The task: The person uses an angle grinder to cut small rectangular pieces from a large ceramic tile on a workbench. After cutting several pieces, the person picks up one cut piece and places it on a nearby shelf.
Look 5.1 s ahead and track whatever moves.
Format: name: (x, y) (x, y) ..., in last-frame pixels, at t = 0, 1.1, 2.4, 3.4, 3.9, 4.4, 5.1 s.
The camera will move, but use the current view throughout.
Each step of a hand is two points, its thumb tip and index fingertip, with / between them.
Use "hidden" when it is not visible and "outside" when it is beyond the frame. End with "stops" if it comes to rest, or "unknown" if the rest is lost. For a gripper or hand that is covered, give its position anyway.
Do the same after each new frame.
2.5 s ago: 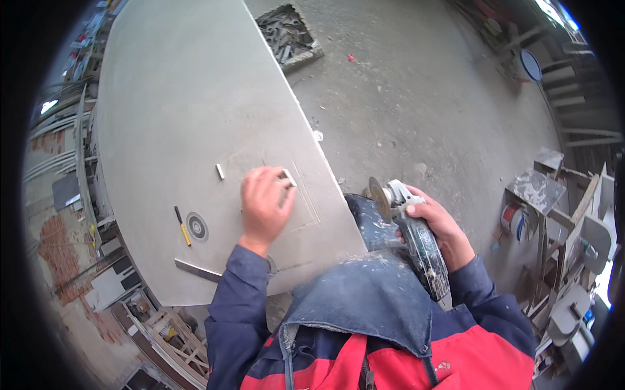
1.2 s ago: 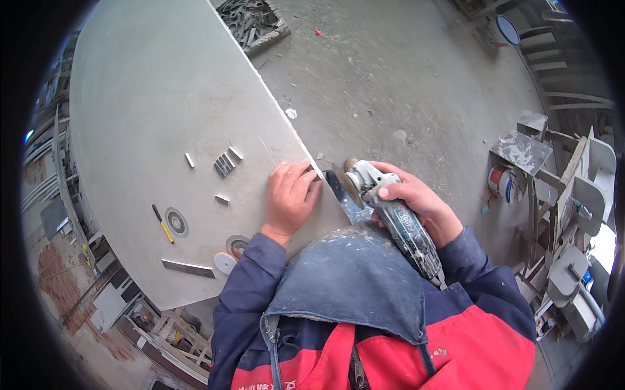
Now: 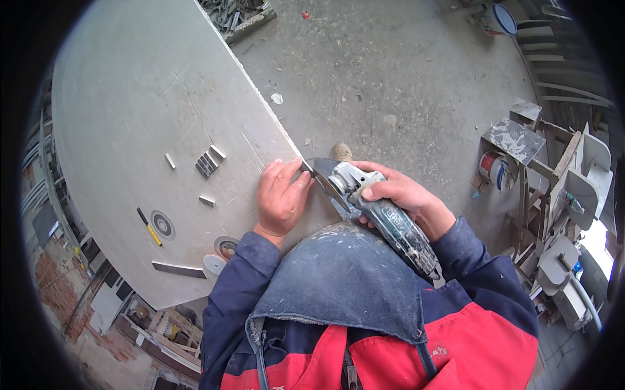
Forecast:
angle grinder: (387, 216) (396, 238) (383, 222) (385, 221) (384, 219) (395, 221) (390, 217)
small dark tile piece: (304, 170) (320, 199) (321, 189) (319, 188) (318, 188) (297, 192) (296, 183)
left hand: (307, 182)/(306, 174) (322, 210)/(322, 204) (325, 201)/(324, 195) (322, 199)/(319, 193) (321, 199)/(318, 194) (299, 193)/(294, 182) (298, 195)/(297, 188)
right hand: (362, 194)/(344, 170) (379, 221)/(361, 194) (366, 205)/(351, 178) (369, 207)/(351, 182) (367, 207)/(348, 182) (380, 197)/(367, 178) (375, 195)/(358, 174)

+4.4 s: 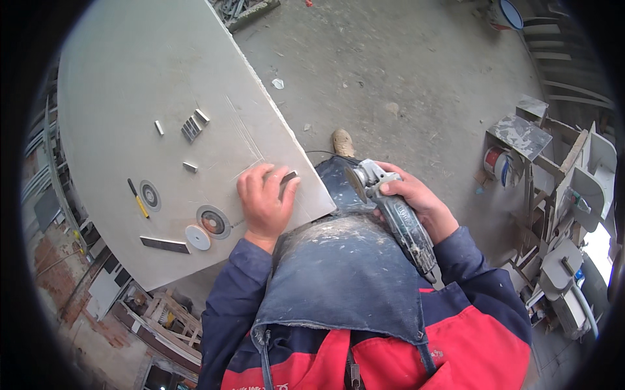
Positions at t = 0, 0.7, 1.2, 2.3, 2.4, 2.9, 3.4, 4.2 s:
angle grinder: (396, 214) (392, 210) (383, 214) (384, 202) (384, 202) (386, 205) (388, 200) (390, 206)
small dark tile piece: (288, 177) (287, 167) (302, 160) (308, 159) (309, 158) (312, 155) stops
left hand: (291, 178)/(284, 166) (289, 181)/(288, 173) (306, 174)/(304, 166) (312, 172)/(311, 163) (312, 171)/(312, 162) (315, 171)/(314, 163) stops
right hand: (381, 187)/(368, 166) (375, 184)/(356, 160) (362, 192)/(347, 166) (363, 182)/(345, 157) (362, 178)/(345, 154) (366, 183)/(350, 159) (367, 176)/(349, 152) (371, 187)/(353, 160)

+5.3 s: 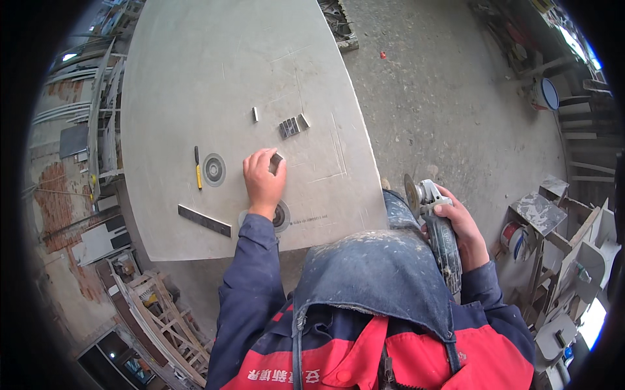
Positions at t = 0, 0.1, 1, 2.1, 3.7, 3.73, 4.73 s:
angle grinder: (438, 232) (438, 230) (434, 225) (427, 236) (426, 229) (426, 229) (431, 241)
small dark tile piece: (303, 122) (303, 122) (362, 177) (370, 181) (372, 185) (372, 185) (357, 181)
left hand: (281, 163)/(274, 150) (280, 165)/(273, 151) (362, 188)/(365, 177) (368, 194)/(372, 186) (368, 197)/(373, 190) (368, 197)/(373, 190) (358, 189)/(356, 173)
right hand: (436, 208)/(426, 185) (435, 207)/(425, 184) (429, 198)/(419, 177) (415, 213)/(401, 194) (415, 205)/(399, 187) (415, 204)/(400, 187) (425, 217)/(413, 199)

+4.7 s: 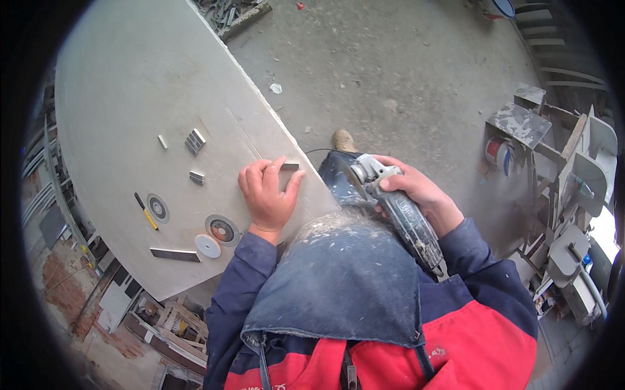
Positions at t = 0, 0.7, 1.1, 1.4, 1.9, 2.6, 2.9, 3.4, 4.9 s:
angle grinder: (398, 209) (398, 212) (391, 212) (391, 213) (389, 209) (389, 211) (388, 208) (387, 203) (391, 217)
small dark tile piece: (289, 168) (289, 167) (307, 164) (309, 165) (309, 164) (311, 165) stops
left hand: (296, 173)/(285, 159) (293, 179)/(290, 171) (309, 176)/(307, 167) (312, 176)/(310, 168) (313, 178)/(312, 170) (312, 181)/(312, 174) stops
right hand: (381, 185)/(365, 162) (377, 186)/(358, 162) (370, 192)/(351, 167) (368, 193)/(349, 167) (366, 188)/(345, 164) (365, 189)/(346, 167) (364, 186)/(345, 163) (361, 181)/(342, 158) (368, 202)/(352, 176)

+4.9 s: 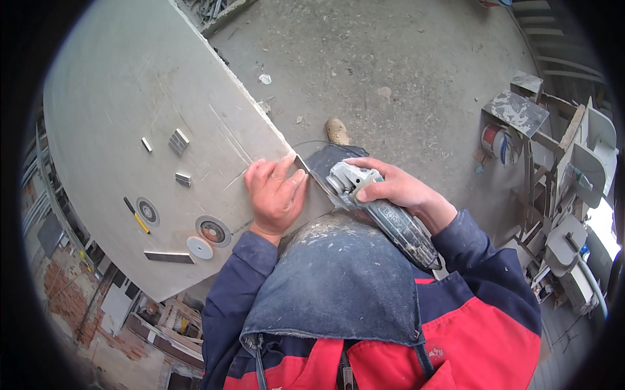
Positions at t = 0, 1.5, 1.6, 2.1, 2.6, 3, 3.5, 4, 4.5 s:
angle grinder: (383, 211) (403, 182) (403, 180) (399, 176) (390, 192) (388, 203) (385, 207) stops
small dark tile piece: (299, 164) (194, 172) (193, 173) (188, 174) (182, 175) stops
small dark tile piece: (182, 136) (182, 136) (182, 136) (186, 143) (288, 178) (296, 166) stops
left hand: (301, 178)/(301, 172) (200, 164)/(185, 153) (197, 157)/(179, 142) (196, 142)/(187, 124) (293, 176)/(287, 165) (303, 175)/(299, 168) stops
right hand: (358, 197)/(341, 168) (386, 160)/(370, 127) (388, 157)/(371, 124) (386, 153)/(367, 122) (371, 166)/(348, 139) (362, 181)/(341, 157) (360, 188)/(340, 164) stops

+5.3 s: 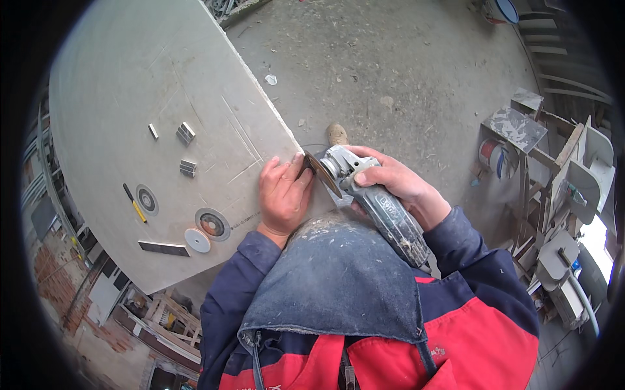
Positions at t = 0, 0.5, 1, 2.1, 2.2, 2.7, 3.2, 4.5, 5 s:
angle grinder: (377, 201) (385, 210) (391, 203) (383, 211) (382, 211) (380, 207) stops
small dark tile piece: (306, 164) (306, 171) (291, 171) (301, 161) stops
left hand: (307, 178)/(307, 168) (305, 175)/(300, 166) (292, 184)/(293, 172) (304, 174)/(304, 166) (305, 174)/(304, 165) (305, 175)/(305, 166) (305, 175)/(306, 166) (305, 177)/(305, 170) (305, 177)/(304, 171)
right hand: (356, 179)/(337, 154) (369, 188)/(353, 168) (375, 177)/(357, 154) (359, 189)/(341, 164) (359, 189)/(341, 164) (356, 183)/(338, 159) (354, 178)/(337, 151) (355, 185)/(337, 159) (356, 189)/(346, 158)

